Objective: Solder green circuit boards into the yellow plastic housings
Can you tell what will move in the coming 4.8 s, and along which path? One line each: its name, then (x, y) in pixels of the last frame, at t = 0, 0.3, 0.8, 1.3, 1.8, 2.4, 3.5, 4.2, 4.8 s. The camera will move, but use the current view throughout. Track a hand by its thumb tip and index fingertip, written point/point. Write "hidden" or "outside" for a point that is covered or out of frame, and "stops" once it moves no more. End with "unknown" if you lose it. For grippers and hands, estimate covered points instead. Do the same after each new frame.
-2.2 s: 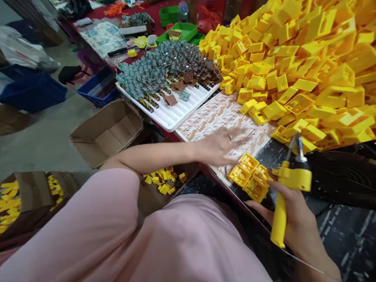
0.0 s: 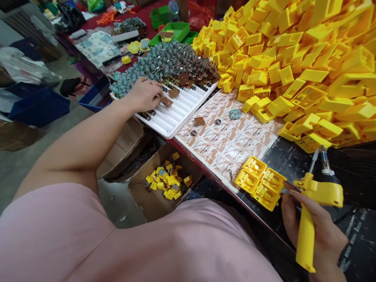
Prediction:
yellow soldering gun: (313, 202) (311, 202) (308, 202) (313, 205) (291, 207) (321, 226) (360, 219) (326, 238) (358, 255)
wired green circuit board: (162, 97) (142, 80) (233, 135) stops
wired green circuit board: hidden hidden hidden (164, 81) (244, 179) (266, 199) hidden hidden hidden
left hand: (162, 101)/(163, 100) (161, 86)/(164, 88) (208, 118)/(216, 108) (164, 72)/(163, 79) (250, 170)/(242, 175) (271, 190)/(268, 181) (241, 162)/(240, 163) (245, 158)/(242, 158) (244, 157)/(242, 157)

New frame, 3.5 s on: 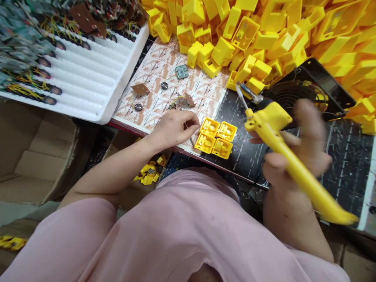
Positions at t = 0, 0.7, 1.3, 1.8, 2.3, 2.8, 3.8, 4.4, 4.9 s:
yellow soldering gun: (279, 141) (261, 163) (277, 166) (277, 165) (257, 170) (256, 171) hidden (268, 131) (260, 95)
wired green circuit board: (183, 101) (183, 101) (183, 101) (183, 101) (183, 101) (183, 101) (183, 101) (201, 94) (224, 102)
left hand: (196, 126)/(197, 127) (201, 121)/(199, 122) (200, 120)/(199, 121) (201, 120)/(200, 120) (198, 123)/(197, 125) (200, 123)/(195, 125) (199, 121)/(198, 119) (204, 88)/(196, 96) (181, 114)/(194, 87)
right hand: (266, 154)/(295, 101) (238, 153)/(253, 151) (251, 150)/(259, 154) (251, 152)/(280, 137) (234, 159)/(242, 167) (233, 159)/(245, 165) unknown

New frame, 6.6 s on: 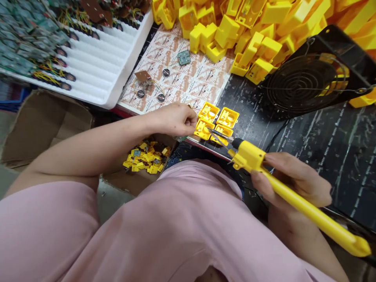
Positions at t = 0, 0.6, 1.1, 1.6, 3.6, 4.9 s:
yellow soldering gun: (273, 180) (252, 177) (272, 177) (267, 172) (274, 140) (323, 167)
left hand: (187, 129)/(187, 131) (188, 129)/(188, 132) (189, 129)/(188, 132) (193, 124)/(194, 126) (186, 61)/(180, 65) (210, 112)/(213, 114)
right hand: (247, 166)/(265, 157) (232, 167)/(239, 172) (246, 163)/(254, 163) (243, 158)/(263, 142) (247, 143)/(258, 125) (307, 177)/outside

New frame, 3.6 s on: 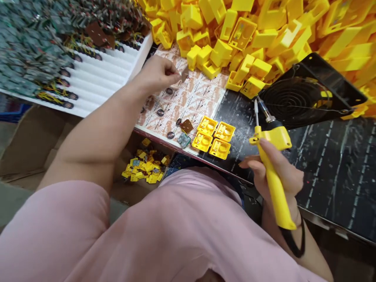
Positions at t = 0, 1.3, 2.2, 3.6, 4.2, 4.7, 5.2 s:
yellow soldering gun: (270, 157) (316, 188) (276, 173) (293, 178) (294, 178) (285, 177) (307, 175)
left hand: (186, 79)/(180, 82) (209, 127)/(212, 128) (214, 124)/(212, 124) (213, 126)/(211, 129) stops
right hand: (246, 158)/(255, 142) (302, 198)/(373, 162) (249, 158)/(263, 163) (265, 165)/(291, 151) (266, 165)/(282, 151) (253, 165)/(267, 169) (275, 160)/(299, 148)

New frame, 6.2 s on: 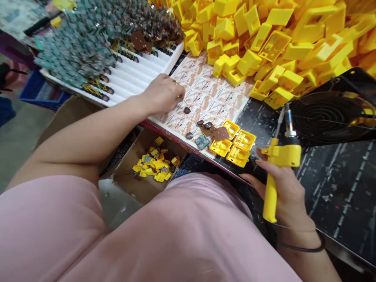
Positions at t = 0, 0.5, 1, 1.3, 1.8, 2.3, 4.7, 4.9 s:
yellow soldering gun: (277, 164) (274, 159) (310, 195) (346, 203) (299, 204) (288, 206) (313, 210) (323, 204)
left hand: (181, 95)/(180, 100) (206, 119)/(207, 119) (216, 126)/(215, 129) (223, 138)/(220, 140) (225, 137)/(221, 142) (231, 136)/(220, 144) (229, 142)/(217, 145) (228, 135)/(221, 137)
right hand: (246, 168)/(253, 155) (242, 159)/(249, 152) (283, 192)/(326, 171) outside/(352, 179) (270, 185)/(293, 180) (258, 182)/(271, 191) (282, 188)/(307, 180) (288, 191)/(336, 178)

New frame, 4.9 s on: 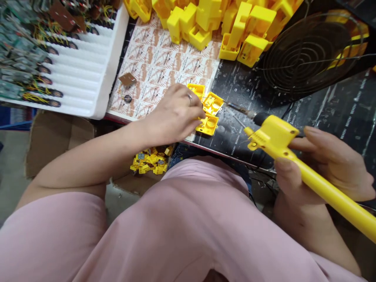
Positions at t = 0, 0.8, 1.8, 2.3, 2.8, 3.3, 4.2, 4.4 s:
yellow soldering gun: (297, 164) (339, 161) (282, 141) (226, 119) (243, 120) (232, 119) (258, 122) (261, 120)
yellow plastic housing: hidden hidden (203, 103) (189, 106) (186, 114) (183, 117) (189, 123) (189, 123)
right hand: (265, 158)/(308, 133) (306, 147)/(374, 132) (249, 143)/(255, 126) (205, 133)/(209, 117) (207, 142)/(220, 117) (207, 138)/(212, 120) (230, 129)/(239, 118) (232, 130)/(242, 117)

